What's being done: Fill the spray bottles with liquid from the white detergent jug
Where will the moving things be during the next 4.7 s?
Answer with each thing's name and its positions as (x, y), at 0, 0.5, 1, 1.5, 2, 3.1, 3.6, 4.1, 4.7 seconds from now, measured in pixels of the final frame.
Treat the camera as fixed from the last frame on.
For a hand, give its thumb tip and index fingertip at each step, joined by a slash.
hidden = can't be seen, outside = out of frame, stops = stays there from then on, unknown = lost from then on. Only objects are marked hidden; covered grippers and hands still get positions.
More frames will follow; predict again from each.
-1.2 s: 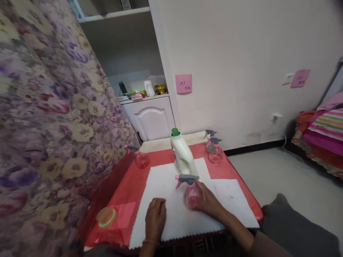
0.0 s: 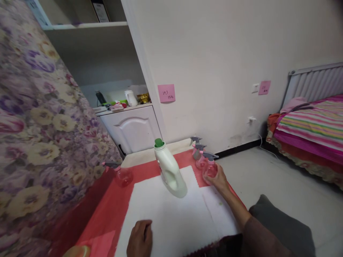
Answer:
pink spray bottle: (124, 177) (124, 177) (124, 177) (124, 177) (124, 177) (122, 180) (124, 178) (150, 216) (180, 238)
grey and pink spray head with tube: (112, 166) (112, 166) (112, 166) (112, 166) (112, 166) (111, 169) (109, 168) (134, 194) (168, 206)
left hand: (150, 226)/(152, 223) (149, 226)/(152, 224) (150, 226)/(152, 224) (149, 228)/(153, 226) (149, 232)/(153, 229) (116, 176)/(113, 175) (117, 168)/(116, 169) (143, 201)/(142, 196) (174, 218)/(174, 206)
right hand: (206, 174)/(213, 162) (205, 174)/(211, 162) (205, 175)/(210, 161) (209, 179)/(217, 166) (195, 201)/(196, 199) unknown

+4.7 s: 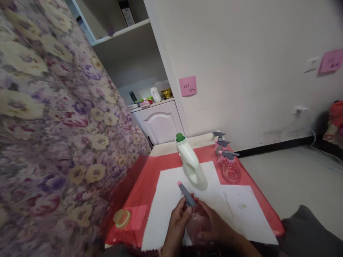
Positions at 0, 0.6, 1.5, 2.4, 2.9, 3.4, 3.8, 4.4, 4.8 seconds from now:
pink spray bottle: (198, 224) (198, 229) (198, 229) (198, 225) (200, 218) (198, 221) (196, 222) (182, 209) (178, 204)
grey and pink spray head with tube: (187, 196) (185, 197) (185, 195) (168, 194) (131, 199) (156, 191) (154, 195) stops
left hand: (193, 207)/(193, 196) (193, 209)/(191, 200) (192, 207)/(187, 199) (180, 203)/(176, 193) (147, 203)/(141, 190) (154, 198)/(157, 192) (148, 205)/(152, 194) (156, 213)/(159, 203) (156, 213)/(159, 205)
right hand: (198, 241)/(191, 200) (198, 242)/(193, 206) (198, 244)/(192, 205) (202, 240)/(194, 205) (202, 233)/(197, 200) (202, 237)/(195, 204) (199, 237)/(193, 205) (182, 221)/(183, 194) (178, 217)/(182, 190)

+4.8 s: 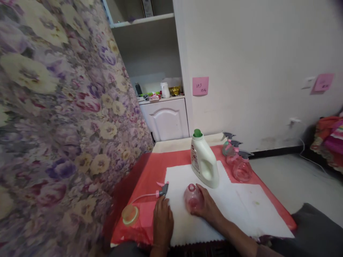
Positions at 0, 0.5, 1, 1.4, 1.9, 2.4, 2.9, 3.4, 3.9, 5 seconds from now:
white detergent jug: (204, 160) (204, 160) (205, 163) (206, 166) (227, 185) (240, 201) (240, 200) (239, 197) stops
left hand: (168, 208)/(170, 200) (184, 203)/(179, 190) (193, 206)/(188, 185) (191, 205)/(187, 184) (192, 206)/(187, 185) stops
right hand: (194, 212)/(196, 185) (218, 178)/(220, 170) unknown

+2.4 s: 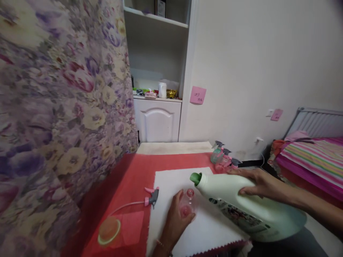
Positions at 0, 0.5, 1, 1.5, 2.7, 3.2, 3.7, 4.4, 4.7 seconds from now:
white detergent jug: (244, 203) (248, 200) (248, 197) (248, 196) (249, 194) stops
right hand: (240, 192)/(230, 176) (242, 192)/(228, 178) (239, 188)/(221, 179) (238, 187)/(220, 178) (237, 185)/(220, 176) stops

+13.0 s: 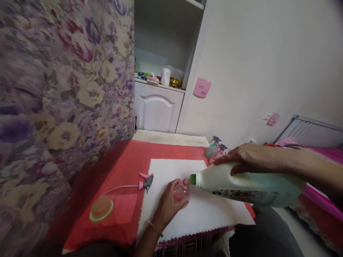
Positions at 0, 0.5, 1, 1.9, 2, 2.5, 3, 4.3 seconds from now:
pink spray bottle: (181, 191) (181, 191) (181, 192) (181, 191) (182, 190) (181, 189) (175, 183) (188, 190)
white detergent jug: (244, 183) (244, 183) (245, 183) (242, 181) (240, 182) (227, 182) (193, 149) (187, 147)
left hand: (184, 201)/(180, 180) (184, 201)/(180, 180) (184, 201)/(180, 180) (184, 201)/(180, 180) (184, 201)/(180, 180) (181, 196)/(178, 178) (176, 187)/(173, 173) (184, 195)/(177, 181)
right hand: (232, 173)/(213, 164) (232, 173)/(213, 164) (232, 173)/(213, 164) (233, 172)/(216, 162) (233, 172)/(217, 160) (232, 170)/(227, 154) (202, 153)/(206, 139) (193, 206)/(191, 175)

